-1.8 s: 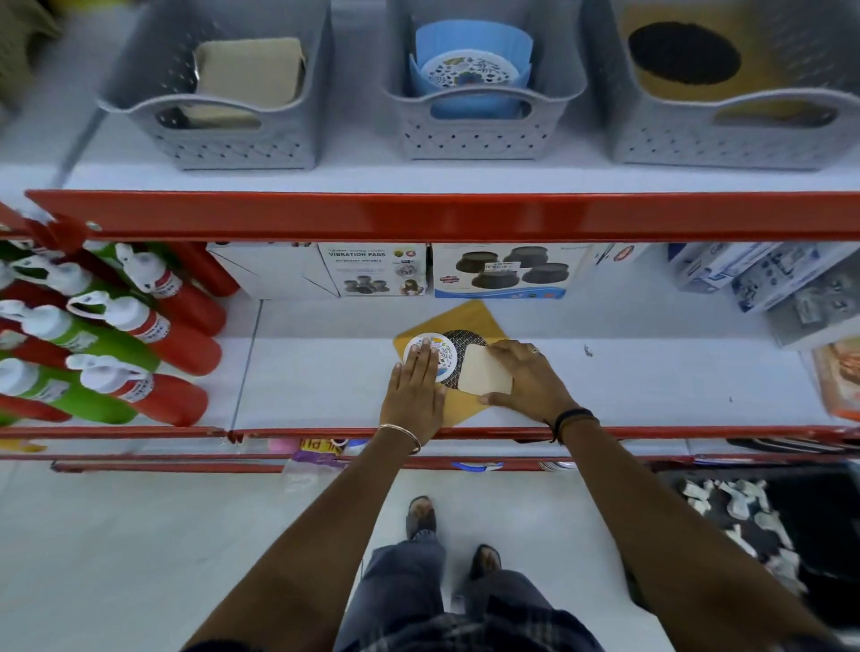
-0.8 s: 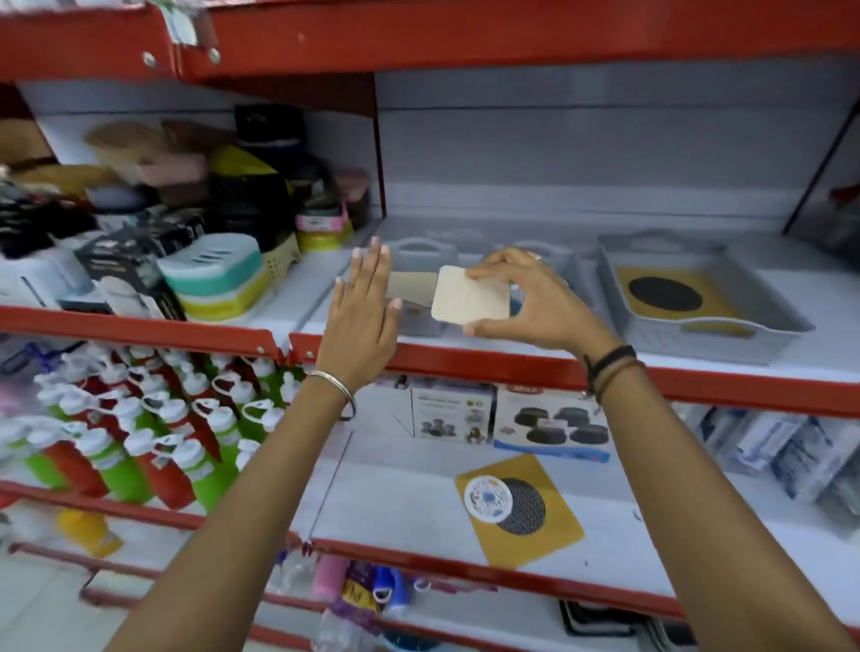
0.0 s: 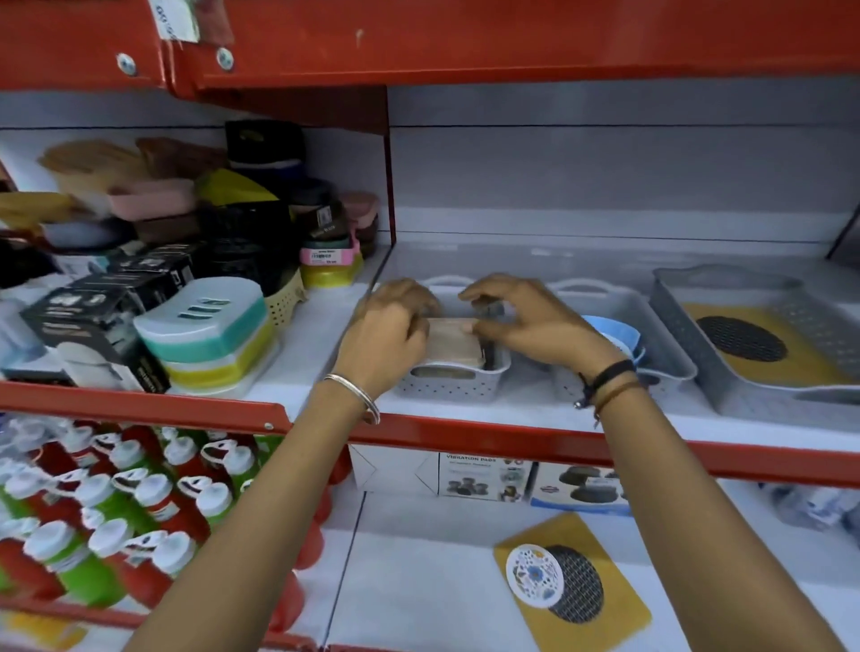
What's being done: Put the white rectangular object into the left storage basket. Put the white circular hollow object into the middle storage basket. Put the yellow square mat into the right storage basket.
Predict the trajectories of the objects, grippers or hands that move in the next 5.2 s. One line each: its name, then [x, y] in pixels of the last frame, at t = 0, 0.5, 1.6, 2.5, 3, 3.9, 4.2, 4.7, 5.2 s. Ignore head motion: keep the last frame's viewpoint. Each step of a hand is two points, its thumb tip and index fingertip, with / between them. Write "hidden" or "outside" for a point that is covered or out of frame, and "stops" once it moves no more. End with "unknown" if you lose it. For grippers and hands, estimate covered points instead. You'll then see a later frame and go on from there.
white round perforated strainer: [535, 575] [535, 575] [589, 616] [602, 335] [604, 347] stops
yellow square mat with mesh center: [571, 585] [571, 585] [571, 585] [571, 585] [571, 585] [576, 588] [581, 584] [608, 630] [761, 355]
left hand: [415, 317]/[434, 308] [522, 556]/[521, 517] [542, 641]/[532, 578] [572, 336]/[592, 320] [581, 326]/[586, 322] [551, 645]/[528, 623] [557, 618]/[535, 615] outside [697, 428]/[679, 363]
right hand: [465, 324]/[460, 298] [569, 547]/[563, 526] outside/[586, 592] [605, 357]/[610, 330] [622, 324]/[613, 309] [639, 623]/[639, 585] [646, 624]/[650, 620] outside outside

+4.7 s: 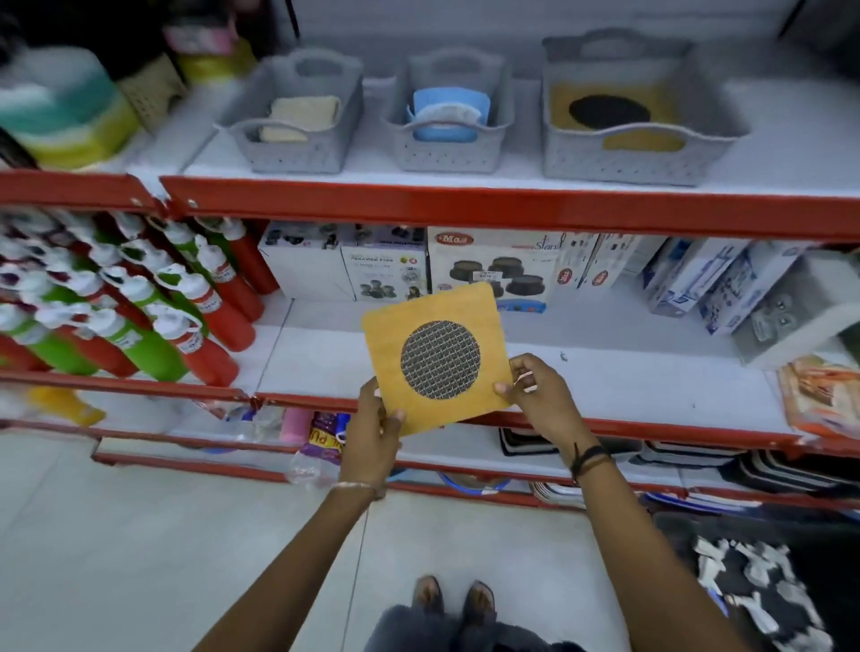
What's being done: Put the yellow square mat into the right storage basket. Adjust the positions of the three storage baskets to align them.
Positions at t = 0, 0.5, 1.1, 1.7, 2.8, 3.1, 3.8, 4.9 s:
yellow square mat with mesh center: [439, 359] [529, 74] [628, 96] [610, 116] stops
small gray storage basket: [450, 116] [450, 116] [450, 116] [450, 116] [450, 116] [450, 116] [450, 116] [432, 120]
left hand: [411, 400]/[388, 375] [428, 136]/[413, 69] [573, 69]/[556, 80] [580, 132]/[590, 128] [518, 55]/[523, 34] [439, 131]/[446, 91] [285, 141]/[303, 103] [263, 77]/[280, 75]
right hand: [497, 385]/[504, 377] [636, 134]/[639, 101] [750, 85]/[725, 100] [643, 137]/[616, 117] [590, 35]/[585, 26] [470, 128]/[471, 96] [313, 130]/[319, 93] [362, 53]/[378, 62]

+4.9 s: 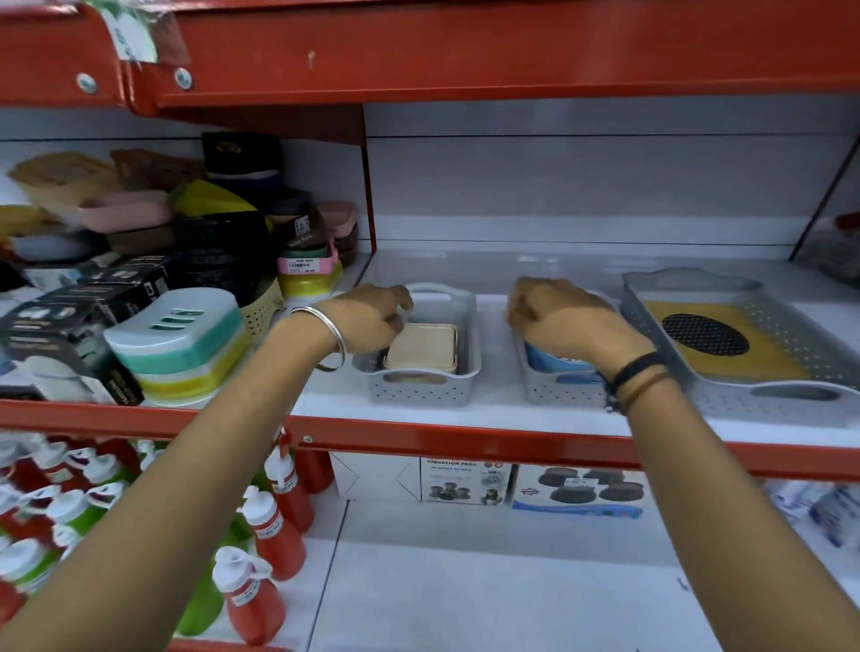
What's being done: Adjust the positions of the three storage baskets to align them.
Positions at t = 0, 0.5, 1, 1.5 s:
small gray storage basket: [567, 360] [578, 370] [607, 371] [614, 385]
large gray storage basket: [736, 347] [736, 347] [736, 343] [766, 361]
left hand: [400, 319]/[408, 312] [402, 395]/[403, 422] [630, 401]/[608, 409] [619, 428]/[605, 400]
right hand: [505, 307]/[511, 309] [556, 410]/[559, 419] [752, 363]/[763, 394] [836, 422]/[823, 434]

